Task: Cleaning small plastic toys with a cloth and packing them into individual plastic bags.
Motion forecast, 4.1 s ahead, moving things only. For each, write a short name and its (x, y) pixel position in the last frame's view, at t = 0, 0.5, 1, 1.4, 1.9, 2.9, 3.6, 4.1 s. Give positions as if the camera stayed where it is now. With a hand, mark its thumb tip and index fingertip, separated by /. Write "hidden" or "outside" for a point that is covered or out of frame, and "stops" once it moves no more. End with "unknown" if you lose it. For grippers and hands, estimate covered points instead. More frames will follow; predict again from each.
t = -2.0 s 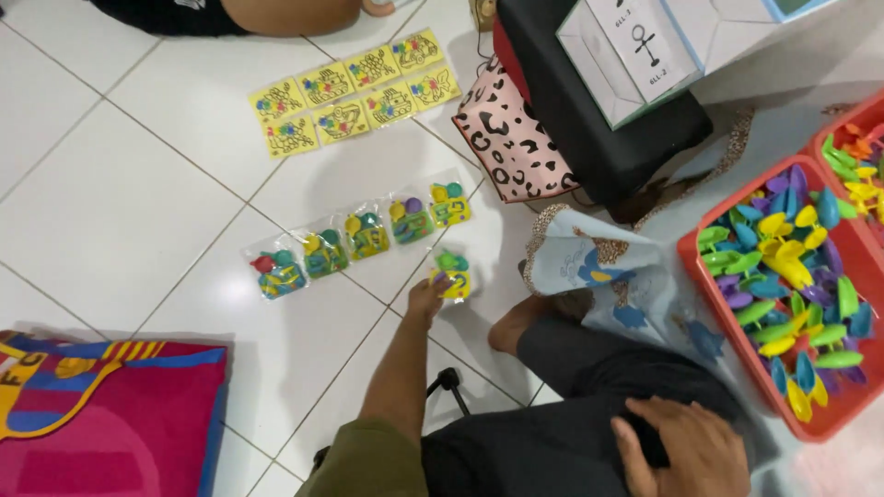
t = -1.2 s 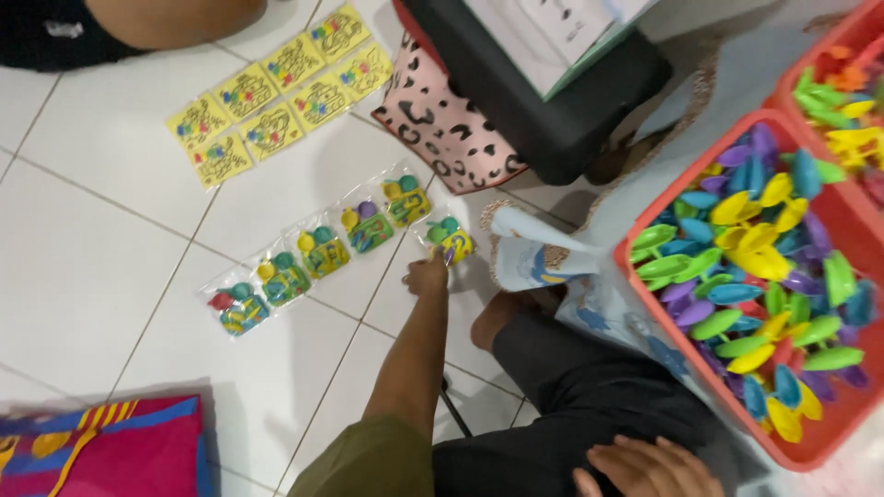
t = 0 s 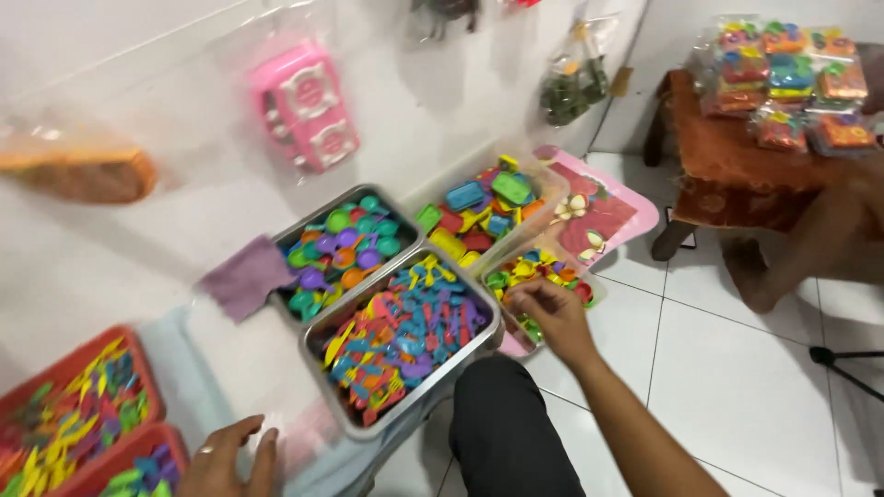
red toy stove: (478, 242) (478, 242) (472, 227) (479, 295) (365, 218) (292, 221) (432, 178) hidden
purple cloth: (249, 277) (249, 277) (249, 277) (249, 277) (470, 219) (482, 224) (463, 264) (464, 267)
right hand: (521, 300)/(513, 296) (494, 232)/(480, 210) (506, 237)/(501, 227) (538, 289)/(519, 271) (480, 242)/(474, 217) (499, 215)/(510, 201) (456, 330)/(452, 264) (470, 330)/(453, 264)

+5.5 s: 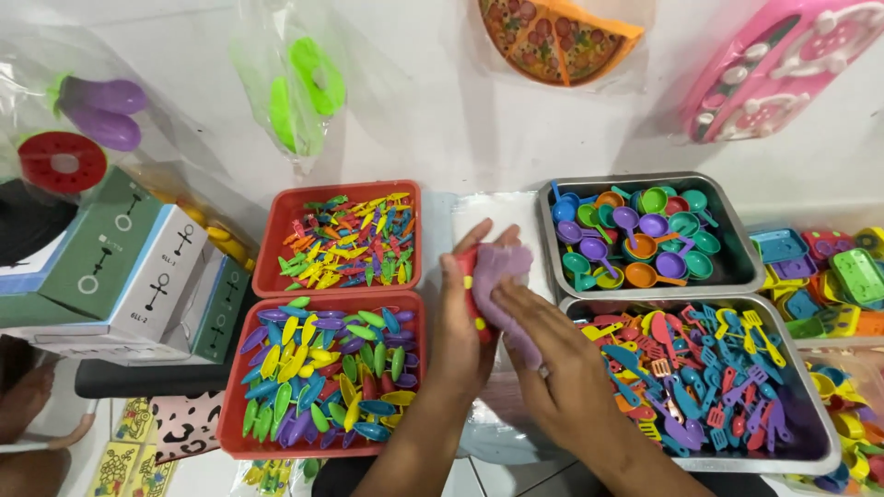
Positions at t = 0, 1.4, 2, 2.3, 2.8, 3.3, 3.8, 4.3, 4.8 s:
red toy stove: (474, 290) (449, 275) hidden hidden hidden (452, 267) (460, 301) (510, 350) (474, 304)
purple cloth: (503, 294) (488, 304) (512, 305) (512, 294) (492, 302) (477, 318) (492, 305) (522, 315) (501, 289)
left hand: (444, 259)/(491, 223) (402, 262)/(459, 216) (464, 275)/(518, 236) (478, 279)/(532, 261) (441, 263)/(504, 252) (407, 256)/(459, 239) (421, 254)/(485, 229) (480, 276)/(530, 276) (422, 259)/(499, 234)
right hand: (517, 351)/(493, 295) (507, 366)/(481, 308) (518, 370)/(503, 309) (517, 354)/(508, 291) (505, 354)/(481, 303) (487, 377)/(467, 318) (506, 368)/(485, 300) (521, 355)/(506, 292) (515, 342)/(498, 281)

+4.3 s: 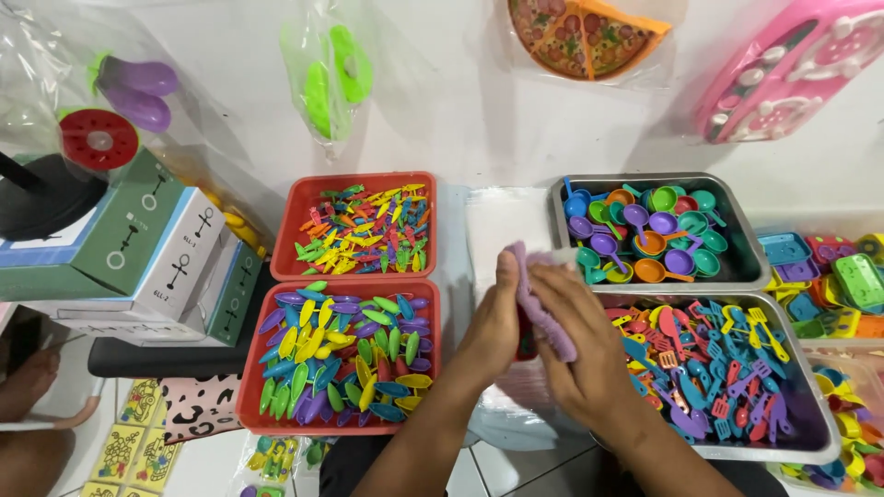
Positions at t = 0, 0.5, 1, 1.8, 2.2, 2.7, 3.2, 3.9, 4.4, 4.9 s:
red toy stove: (525, 338) (490, 293) (491, 278) (492, 254) (468, 257) hidden hidden hidden (492, 262) hidden
purple cloth: (540, 304) (519, 278) (508, 300) (497, 306) (496, 309) (530, 284) (508, 317) (506, 312) stops
left hand: (499, 264)/(545, 268) (443, 246)/(517, 225) (452, 251)/(519, 227) (430, 252)/(500, 226) (417, 249)/(491, 221) (481, 268)/(534, 262) (454, 270)/(519, 247) (457, 257)/(526, 237) (434, 255)/(518, 222) (459, 266)/(529, 237)
right hand: (537, 342)/(525, 280) (531, 330)/(516, 270) (528, 365)/(498, 293) (511, 372)/(487, 306) (496, 372)/(485, 308) (527, 347)/(520, 272) (513, 355)/(498, 314) (518, 353)/(497, 306) (516, 359)/(497, 309) (511, 347)/(500, 303)

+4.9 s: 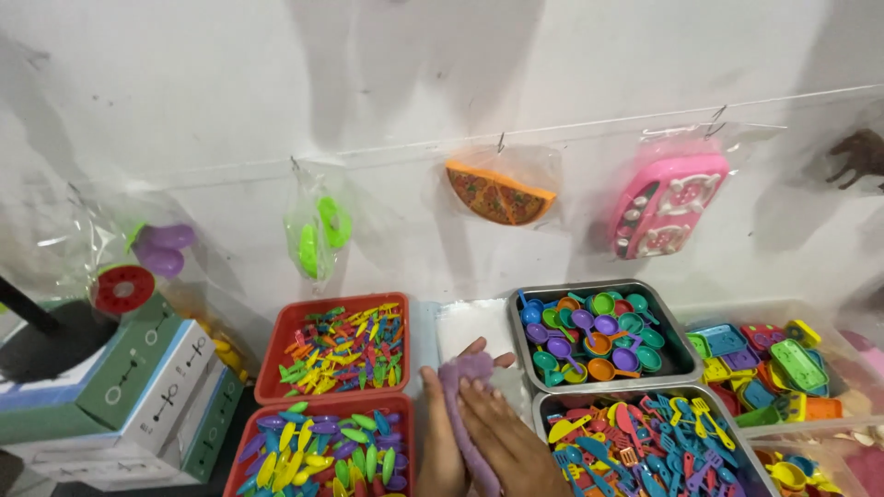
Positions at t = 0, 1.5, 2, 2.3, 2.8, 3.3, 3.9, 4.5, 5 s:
red toy stove: hidden (436, 374) (436, 371) (436, 370) (436, 367) (423, 386) (471, 412) (423, 372) (461, 408)
purple cloth: (467, 411) (455, 418) (468, 393) (466, 393) (451, 414) (457, 407) (485, 394) (442, 424) (481, 390)
left hand: (420, 375)/(481, 344) (387, 366)/(458, 337) (423, 364)/(488, 365) (423, 361)/(477, 348) (387, 359)/(457, 335) (370, 360)/(416, 335) (441, 366)/(485, 411) (364, 353)/(430, 332) (424, 348)/(481, 335)
right hand: (471, 448)/(458, 406) (471, 477)/(443, 414) (484, 450)/(458, 384) (481, 446)/(459, 382) (472, 466)/(440, 418) (473, 459)/(452, 402) (490, 431)/(470, 380) (455, 470)/(432, 429) (486, 440)/(472, 377)

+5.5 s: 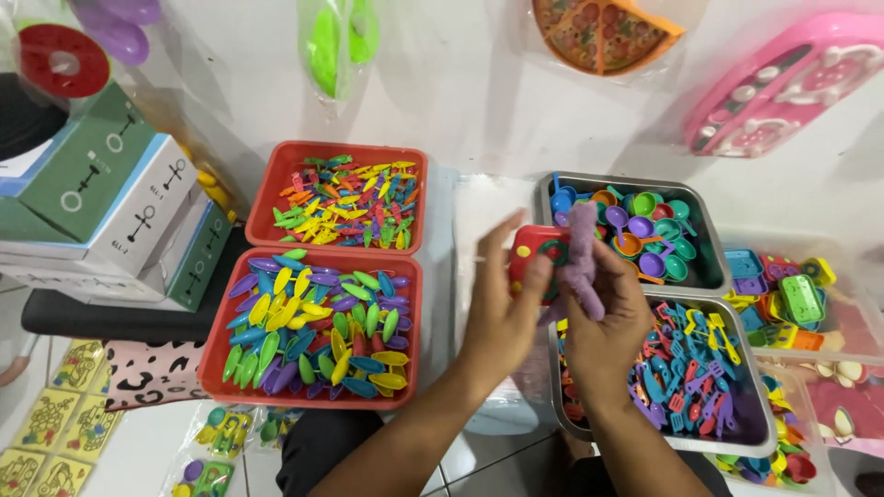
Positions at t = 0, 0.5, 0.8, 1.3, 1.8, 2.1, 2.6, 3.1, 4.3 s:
red toy stove: (537, 262) (503, 262) (505, 264) (512, 257) (525, 243) (527, 248) (525, 290) (533, 288) (531, 281)
purple cloth: (580, 262) (583, 261) (540, 276) (539, 278) (538, 297) (538, 293) (554, 282) (558, 278) (570, 276)
left hand: (547, 259)/(522, 213) (487, 229)/(504, 213) (489, 230)/(519, 211) (493, 230)/(528, 208) (488, 236)/(531, 217) (494, 238)/(540, 226) (516, 243)/(558, 234) stops
right hand: (565, 271)/(593, 235) (610, 263)/(603, 262) (534, 298)/(515, 264) (536, 300)/(511, 269) (519, 307)/(506, 288) (520, 300)/(511, 289) (534, 285)/(530, 275) (541, 279)/(536, 264) (567, 280)/(552, 260)

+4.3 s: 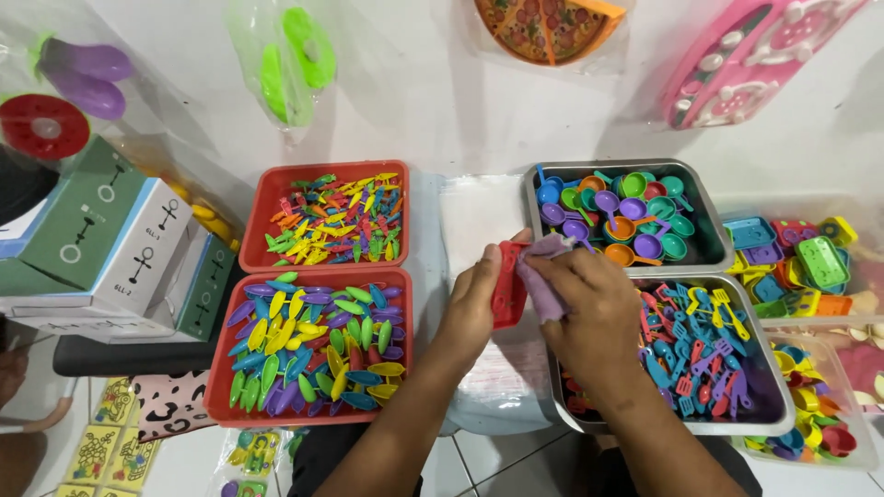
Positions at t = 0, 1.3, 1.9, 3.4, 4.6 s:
red toy stove: (508, 283) (526, 305) (510, 294) (494, 278) (496, 269)
purple cloth: (544, 275) (555, 285) (536, 290) (525, 289) (513, 322)
left hand: (491, 247)/(528, 232) (518, 263)/(556, 268) (501, 258)/(537, 248) (466, 241)/(516, 224) (464, 272)/(512, 225)
right hand: (542, 279)/(524, 261) (543, 278)/(533, 271) (525, 291)/(514, 277) (518, 297)/(500, 283) (523, 359)/(494, 305)

